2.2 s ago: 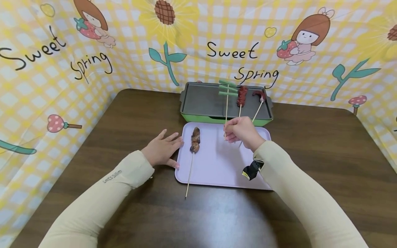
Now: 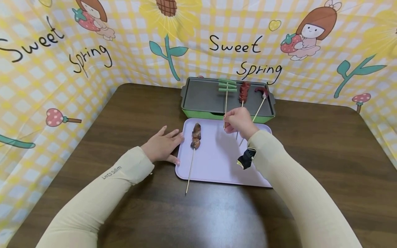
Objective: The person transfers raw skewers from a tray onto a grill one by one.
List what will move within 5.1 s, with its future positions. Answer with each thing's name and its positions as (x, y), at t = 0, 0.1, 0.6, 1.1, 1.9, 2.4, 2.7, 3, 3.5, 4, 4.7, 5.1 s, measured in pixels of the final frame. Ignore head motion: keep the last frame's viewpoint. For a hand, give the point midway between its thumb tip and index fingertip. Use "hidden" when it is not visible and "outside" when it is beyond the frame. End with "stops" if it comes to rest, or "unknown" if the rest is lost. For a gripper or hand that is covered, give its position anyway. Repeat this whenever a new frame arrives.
right hand: (217, 119) (216, 120) (216, 122) (216, 122) (217, 123) (217, 123) (216, 124) (215, 125) (206, 146) (192, 176) (187, 188) (181, 191)

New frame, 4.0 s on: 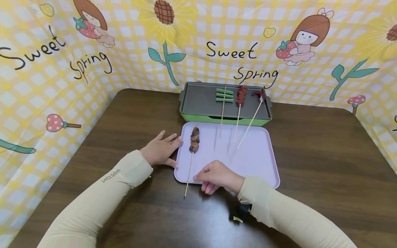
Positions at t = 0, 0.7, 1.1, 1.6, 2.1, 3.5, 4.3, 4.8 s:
brown meat skewer: (194, 146) (194, 146) (194, 146) (193, 146) (193, 146) (195, 145) (189, 140) (189, 130)
right hand: (189, 180) (184, 191) (178, 195) (174, 195) (171, 196) (188, 187) (193, 187) (192, 179)

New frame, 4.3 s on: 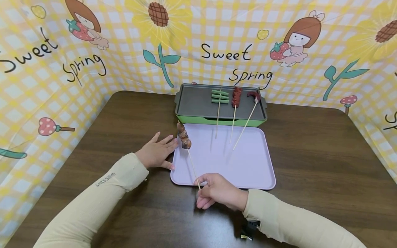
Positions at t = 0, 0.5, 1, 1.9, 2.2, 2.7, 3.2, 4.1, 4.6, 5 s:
brown meat skewer: (185, 142) (185, 132) (192, 124) (198, 115) (200, 112) (202, 106) (206, 99) (204, 98) stops
right hand: (189, 189) (188, 181) (190, 173) (192, 158) (193, 154) (195, 143) (196, 133) (191, 130) stops

